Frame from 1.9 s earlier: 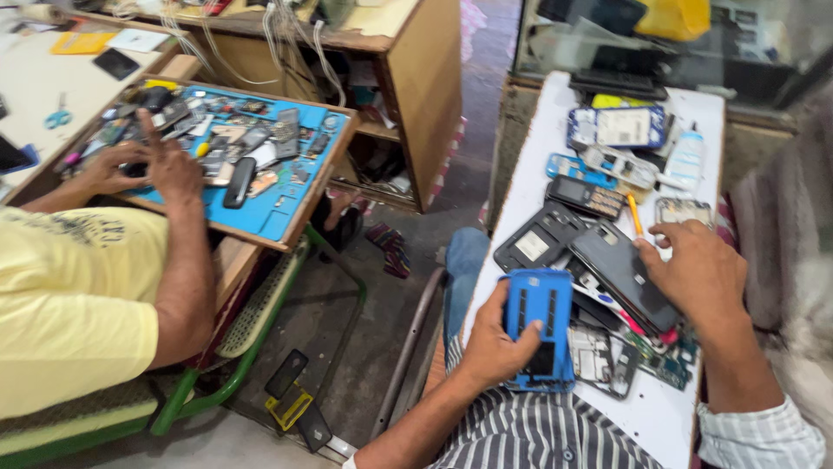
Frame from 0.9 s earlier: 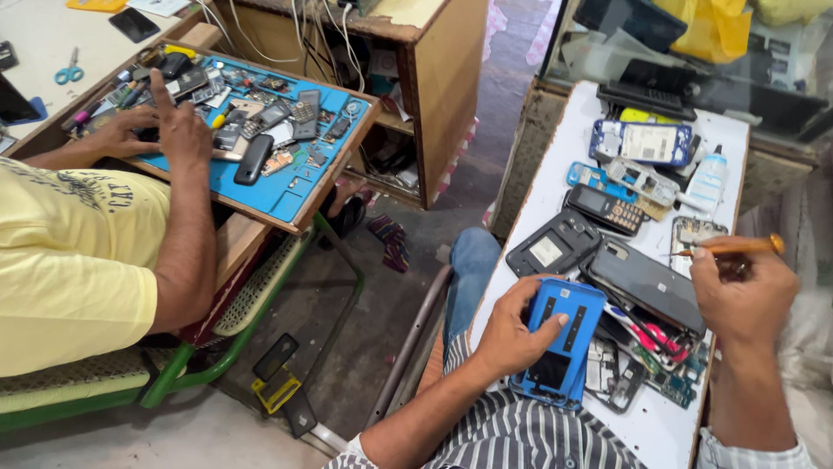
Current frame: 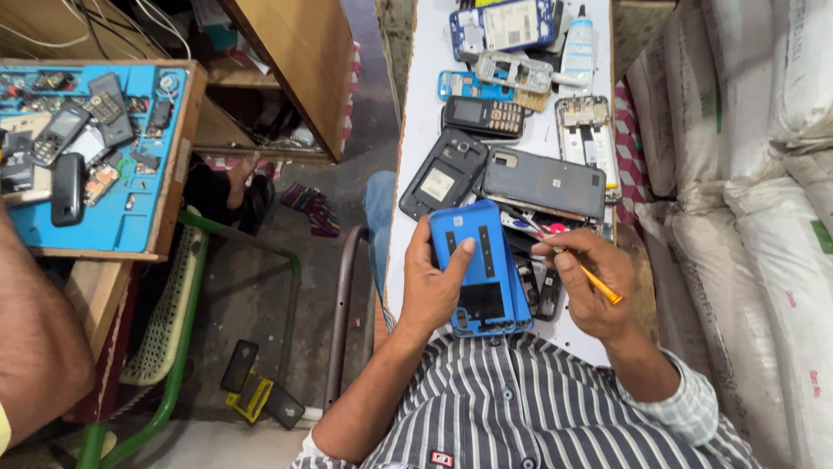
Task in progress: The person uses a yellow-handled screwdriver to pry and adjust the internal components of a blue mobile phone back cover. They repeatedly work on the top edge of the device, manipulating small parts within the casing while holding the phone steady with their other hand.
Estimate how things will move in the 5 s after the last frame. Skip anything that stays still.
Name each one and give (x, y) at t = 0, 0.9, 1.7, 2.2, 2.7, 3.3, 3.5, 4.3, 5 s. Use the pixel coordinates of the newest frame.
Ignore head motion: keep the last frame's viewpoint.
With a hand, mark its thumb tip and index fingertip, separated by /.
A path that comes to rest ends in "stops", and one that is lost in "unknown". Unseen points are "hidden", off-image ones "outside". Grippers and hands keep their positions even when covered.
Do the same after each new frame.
yellow-handled screwdriver: (582, 270) (615, 276) (560, 295) (582, 276) (562, 284) (545, 299) (545, 299) (540, 298) (546, 295)
blue back cover with fingerprint hole: (515, 274) (560, 241) (503, 290) (498, 291) (500, 296) stops
blue back cover with black patch: (474, 268) (457, 272) (480, 218) stops
left hand: (472, 240)/(463, 225) (447, 251)/(423, 204) (467, 238)/(469, 199) (496, 239)/(505, 213) (497, 249)/(510, 220) (493, 247)/(507, 223) (494, 246)/(508, 222) (493, 253)/(506, 230) (488, 248)/(498, 225)
right hand: (557, 255)/(547, 243) (580, 255)/(580, 255) (530, 297)/(526, 292) (558, 263)/(562, 244) (541, 264)/(544, 253) (524, 268)/(528, 257) (522, 266)/(526, 256) (520, 275)/(526, 261) (526, 269)/(530, 268)

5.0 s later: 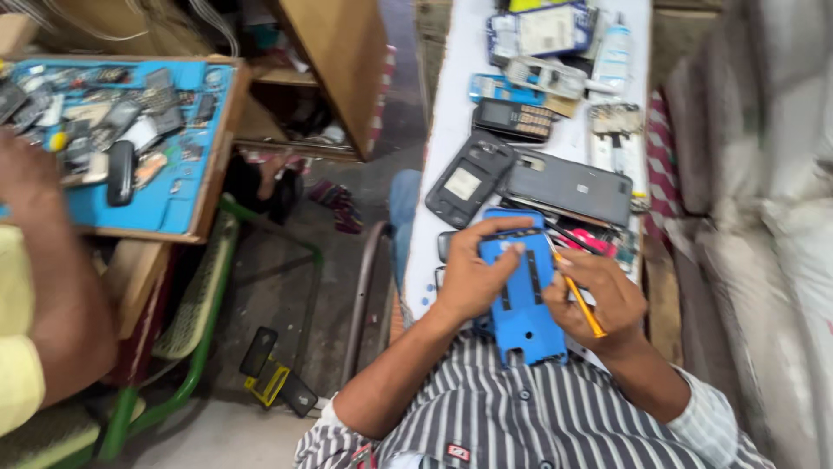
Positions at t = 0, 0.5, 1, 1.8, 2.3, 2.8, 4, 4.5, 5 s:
yellow-handled screwdriver: (577, 297) (571, 291) (584, 287) (589, 289) (594, 291) (596, 285) (581, 285) (581, 282) (605, 282)
left hand: (520, 247)/(530, 225) (521, 249)/(530, 225) (524, 249)/(533, 226) (525, 250)/(534, 228) (523, 249)/(531, 226) (524, 250)/(536, 226) (515, 249)/(524, 225) (516, 250)/(524, 228) (519, 237)/(511, 215)
right hand: (557, 271)/(562, 270) (553, 272)/(562, 261) (562, 269)/(572, 258) (564, 270)/(576, 261) (568, 271)/(579, 261) (570, 266)/(578, 258) (558, 272)/(570, 259) (557, 269)/(565, 259) (574, 272)/(565, 262)

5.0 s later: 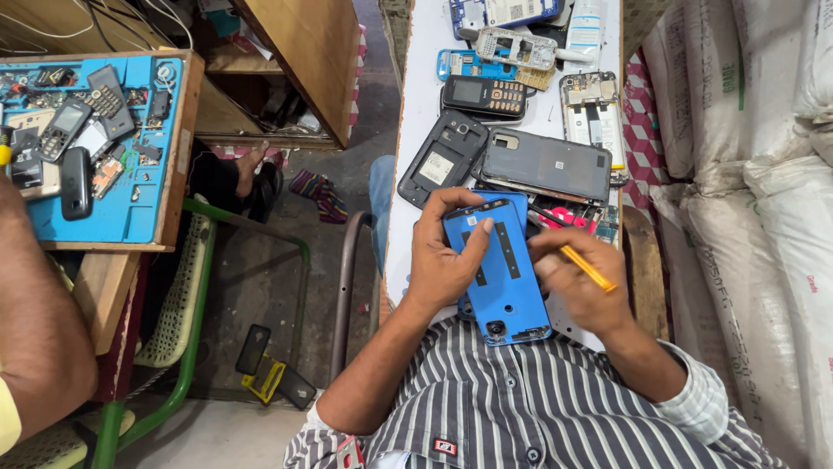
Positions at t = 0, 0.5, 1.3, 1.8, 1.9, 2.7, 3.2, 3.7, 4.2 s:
yellow-handled screwdriver: (581, 263) (542, 293) (517, 298) (525, 292) (522, 292) (509, 301) (511, 298) (512, 301) (532, 291)
blue back cover with fingerprint hole: (497, 271) (492, 261) (483, 260) (483, 264) (482, 263) (475, 254) (477, 262) (475, 270) (483, 278)
left hand: (489, 224)/(480, 202) (502, 228)/(498, 207) (491, 234)/(482, 222) (487, 220)/(480, 206) (487, 223)/(481, 206) (487, 233)/(483, 223) (490, 232)/(484, 224) (484, 235)/(477, 228) (487, 226)/(480, 212)
right hand: (548, 256)/(539, 245) (501, 271)/(524, 267) (482, 277)/(505, 263) (484, 275)/(505, 268) (482, 274)/(506, 267) (480, 279)/(503, 267) (487, 281)/(505, 261) (480, 283)/(501, 267) (494, 276)/(513, 274)

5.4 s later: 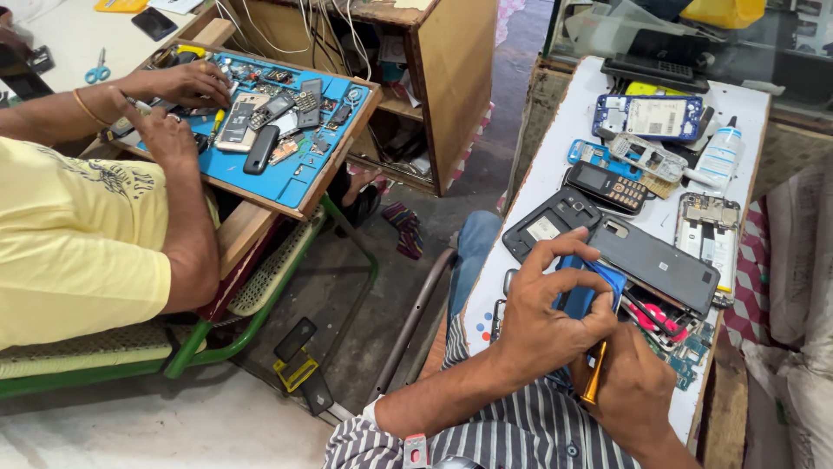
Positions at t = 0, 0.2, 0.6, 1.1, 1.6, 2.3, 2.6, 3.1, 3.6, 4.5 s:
yellow-handled screwdriver: (596, 369) (595, 366) (599, 364) (619, 361) (646, 362) (678, 356) (674, 363) (665, 368) (681, 354) (687, 351)
blue back cover with fingerprint hole: (581, 323) (580, 324) (581, 326) (580, 337) (591, 354) (589, 347) (593, 347) (594, 350) (594, 354) (594, 359)
left hand: (605, 301)/(604, 288) (604, 295)/(604, 286) (601, 291)/(601, 282) (604, 282)/(604, 268) (594, 290)/(608, 269) (590, 303)/(608, 272) (598, 303)/(614, 274) (605, 306)/(616, 282) (604, 307)/(613, 286) (601, 312)/(612, 290)
right hand: (574, 345)/(599, 330) (575, 342)/(599, 329) (570, 340)/(595, 325) (581, 337)/(594, 336) (608, 348)/(584, 321) (666, 340)/(662, 311) (648, 337)/(660, 320) (642, 336)/(653, 321) (652, 332)/(655, 323) (656, 329)/(656, 324)

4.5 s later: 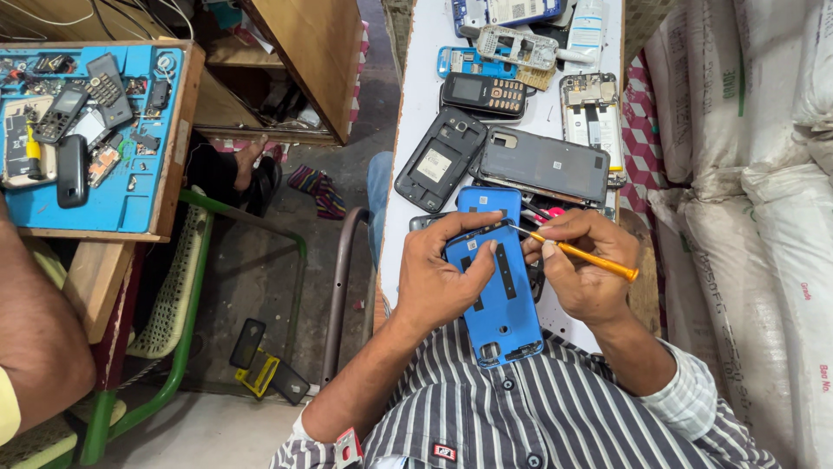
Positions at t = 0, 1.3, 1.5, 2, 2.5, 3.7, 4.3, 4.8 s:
yellow-handled screwdriver: (579, 253) (573, 253) (578, 245) (544, 283) (507, 283) (501, 296) (512, 297) (554, 273)
blue back cover with fingerprint hole: (495, 294) (493, 291) (494, 291) (490, 279) (473, 256) (470, 263) (472, 286) (496, 280)
left hand: (490, 245)/(495, 218) (489, 240)/(494, 211) (491, 241)/(494, 213) (482, 230)/(483, 200) (493, 223)/(486, 201) (480, 223)/(471, 210) (475, 221)/(469, 208) (458, 244)/(441, 183)
right hand: (549, 240)/(548, 236) (541, 239)/(540, 232) (546, 233)/(544, 229) (502, 278)/(502, 273) (478, 265)/(491, 236) (470, 271)/(484, 245) (477, 279)/(479, 252) (512, 275)/(486, 245)

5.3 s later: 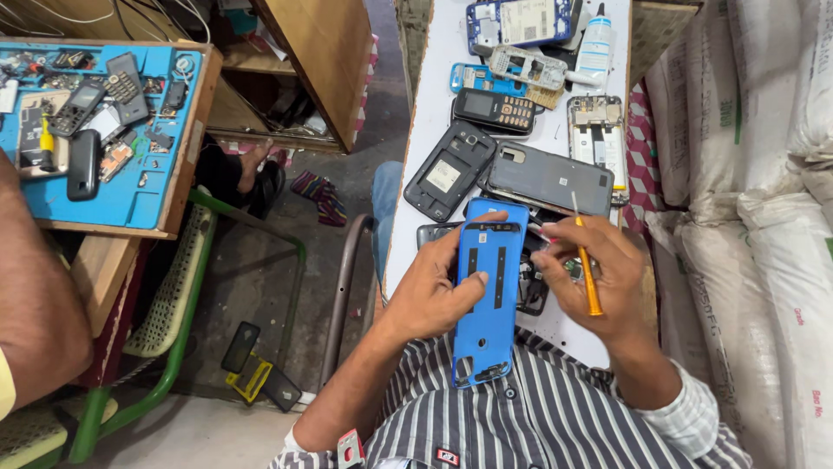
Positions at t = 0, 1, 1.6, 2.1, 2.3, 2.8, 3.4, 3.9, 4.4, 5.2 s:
yellow-handled screwdriver: (586, 264) (561, 298) (579, 259) (586, 244) (593, 246) (582, 268) (566, 273) (571, 261) (546, 264) (524, 266)
blue back cover with fingerprint hole: (485, 302) (488, 311) (481, 310) (481, 310) (483, 309) (469, 305) stops
left hand: (480, 281)/(501, 217) (479, 290)/(501, 230) (475, 288)/(500, 233) (486, 277)/(504, 235) (481, 275)/(502, 234) (466, 273)/(491, 232) (483, 270)/(487, 240) (504, 258)/(489, 242) (499, 254)/(495, 241) (469, 258)/(482, 237)
right hand: (538, 258)/(550, 231) (532, 273)/(534, 258) (539, 259)/(534, 247) (543, 249)/(537, 243) (554, 248)/(543, 245) (540, 258)/(542, 238) (528, 267)/(530, 254) (533, 260)/(533, 249) (518, 265)/(514, 247) (511, 264)/(502, 247)

